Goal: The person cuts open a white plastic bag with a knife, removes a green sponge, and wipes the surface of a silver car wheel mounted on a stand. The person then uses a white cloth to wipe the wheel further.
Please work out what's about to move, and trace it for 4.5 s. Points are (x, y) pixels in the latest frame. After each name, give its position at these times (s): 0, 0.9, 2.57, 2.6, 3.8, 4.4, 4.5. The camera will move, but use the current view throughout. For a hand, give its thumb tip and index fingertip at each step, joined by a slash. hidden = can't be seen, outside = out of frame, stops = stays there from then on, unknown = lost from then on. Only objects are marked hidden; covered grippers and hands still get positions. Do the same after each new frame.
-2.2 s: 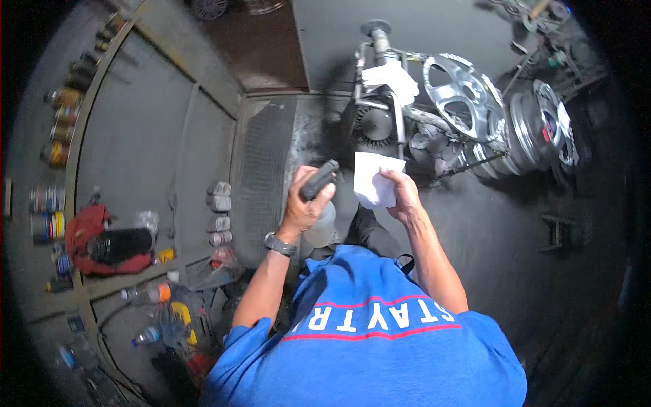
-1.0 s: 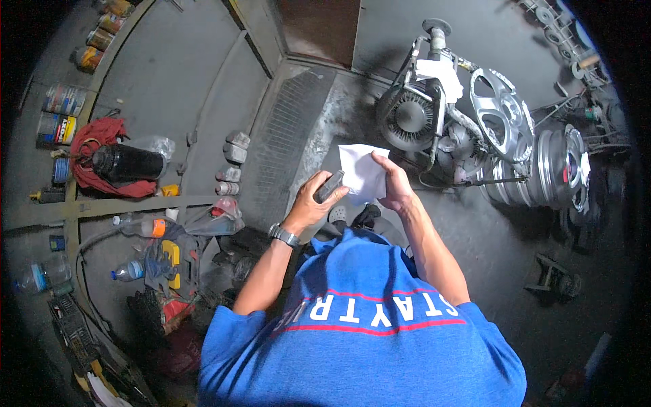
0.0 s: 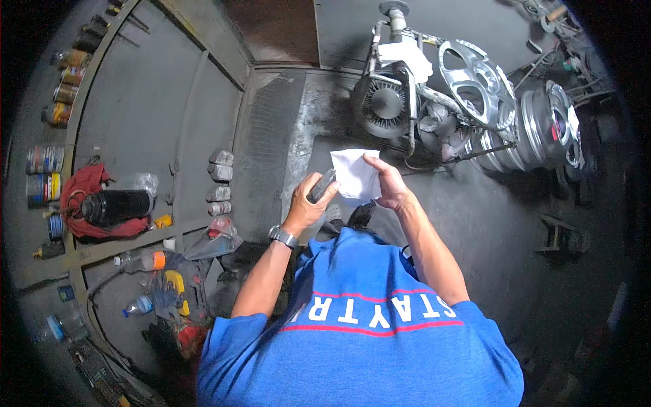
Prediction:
white folded cloth: (355, 174) (455, 187) (314, 218) (316, 219) (388, 266) (426, 293) (427, 292)
spray bottle with black trigger head: (321, 189) (372, 115) hidden hidden (384, 99) stops
green polishing compound block: hidden hidden (152, 398) (151, 397) (308, 307) (417, 285) (422, 289)
left hand: (339, 187)/(326, 183) (379, 107)/(368, 92) (157, 402)/(144, 394) (157, 401)/(143, 392) (306, 317)/(299, 297) (417, 293)/(421, 283) (418, 294)/(423, 285)
right hand: (368, 154)/(350, 161) (465, 177)/(454, 179) (316, 205)/(310, 202) (318, 206)/(312, 203) (402, 259)/(391, 252) (444, 284)/(428, 275) (444, 283)/(428, 274)

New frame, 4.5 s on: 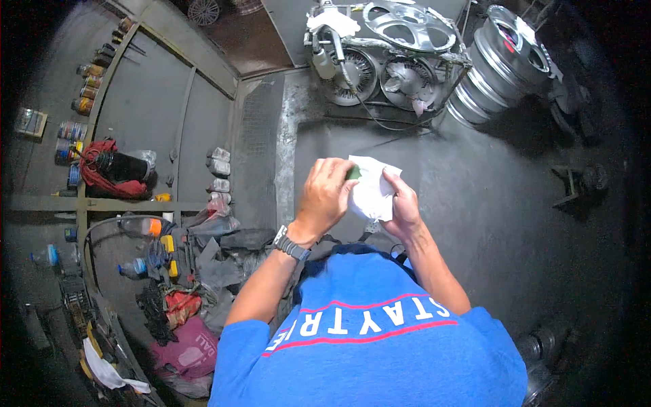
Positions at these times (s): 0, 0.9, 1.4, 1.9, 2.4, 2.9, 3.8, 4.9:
white folded cloth: (372, 188) (350, 190) (350, 200) (348, 202) (374, 194) (411, 185) (433, 170) (435, 180)
green polishing compound block: (352, 172) (339, 173) (338, 179) (337, 177) (362, 164) (407, 160) (425, 159) (444, 161)
left hand: (351, 181)/(349, 165) (332, 184)/(337, 170) (333, 189)/(338, 176) (338, 184)/(342, 171) (362, 174)/(368, 160) (403, 163)/(410, 150) (418, 167)/(426, 154) (435, 167)/(439, 156)
right hand: (387, 172)/(367, 167) (368, 178)/(351, 164) (370, 190)/(355, 174) (368, 190)/(354, 177) (397, 190)/(382, 171) (424, 177)/(408, 160) (451, 168)/(436, 148) (445, 168)/(433, 154)

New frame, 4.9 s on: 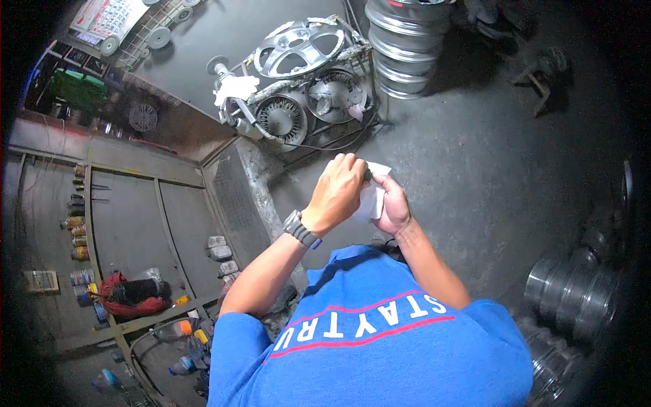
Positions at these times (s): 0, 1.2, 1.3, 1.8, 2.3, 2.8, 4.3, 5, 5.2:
white folded cloth: (373, 192) (376, 181) (374, 182) (378, 178) (377, 172) (378, 146) (241, 241) (214, 268) (206, 254)
green polishing compound block: (366, 174) (361, 162) (355, 160) (354, 157) (361, 158) (363, 134) (183, 366) outside hidden
left hand: (362, 184)/(358, 173) (360, 175)/(358, 162) (358, 170)/(355, 158) (359, 165)/(355, 155) (362, 172)/(361, 158) (362, 148)/(358, 138) (186, 360)/(183, 364) outside (186, 338)/(186, 334)
right hand: (377, 176)/(360, 169) (383, 170)/(364, 162) (385, 170)/(366, 161) (392, 168)/(371, 158) (388, 162)/(369, 153) (387, 137)/(369, 130) (230, 224)/(229, 234) (207, 246)/(202, 255) (203, 236)/(195, 242)

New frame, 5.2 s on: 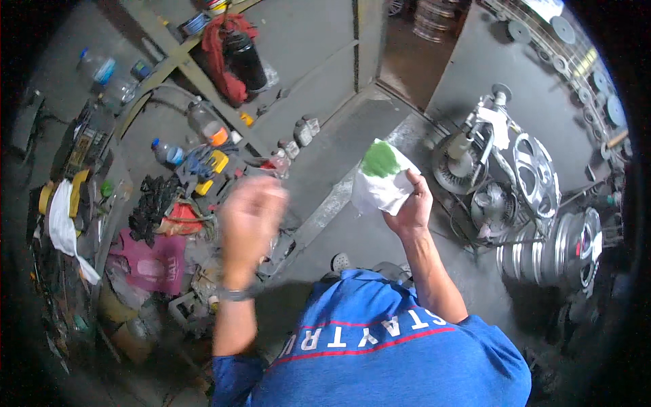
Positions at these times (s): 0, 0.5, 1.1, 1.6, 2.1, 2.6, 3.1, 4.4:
white folded cloth: (384, 177) (458, 195) (511, 233) (515, 231) (519, 207) (522, 201) (529, 221) (530, 200)
left hand: (265, 192)/(265, 185) (450, 198)/(452, 186) (507, 223)/(510, 212) (508, 225)/(505, 212) (516, 201)/(514, 199) (500, 197)/(502, 199) (493, 157)/(494, 158) (497, 136)/(496, 141)
right hand: (411, 172)/(391, 157) (474, 202)/(464, 186) (524, 239)/(513, 227) (526, 236)/(521, 226) (527, 212)/(523, 208) (528, 204)/(524, 199) (528, 222)/(531, 221) (521, 213)/(532, 198)

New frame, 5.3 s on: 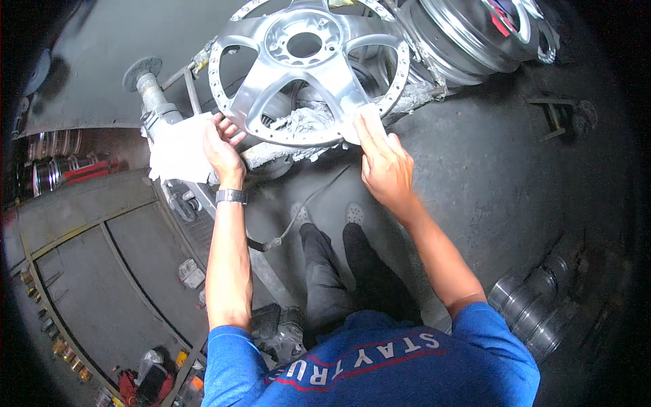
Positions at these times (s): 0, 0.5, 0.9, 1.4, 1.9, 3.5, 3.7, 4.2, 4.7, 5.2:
white folded cloth: (360, 122) (351, 97) (356, 108) (350, 94) (355, 112) (336, 86) (324, 69) (327, 76) (323, 77) (343, 92)
right hand: (367, 147)/(357, 113) (365, 131)/(355, 98) (367, 135)/(357, 102) (365, 127)/(352, 92) (363, 146)/(355, 112) (355, 103)/(335, 79) (345, 91)/(324, 69) (349, 91)/(326, 71) (349, 95)/(323, 73) (364, 110)/(337, 79)

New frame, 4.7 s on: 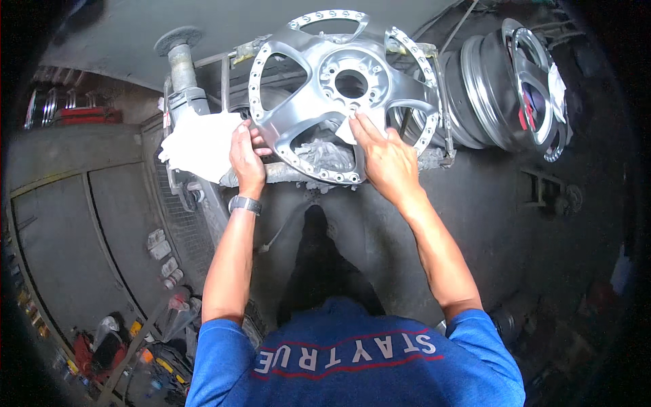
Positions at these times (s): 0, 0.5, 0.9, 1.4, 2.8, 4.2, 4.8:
white folded cloth: (358, 124) (371, 144) (379, 128) (381, 130) (369, 147) (364, 152) (360, 140)
right hand: (375, 149)/(360, 121) (382, 166)/(370, 131) (379, 159)/(372, 124) (380, 154)/(374, 121) (377, 173)/(371, 138) (373, 173)/(366, 143) (370, 168)/(364, 135)

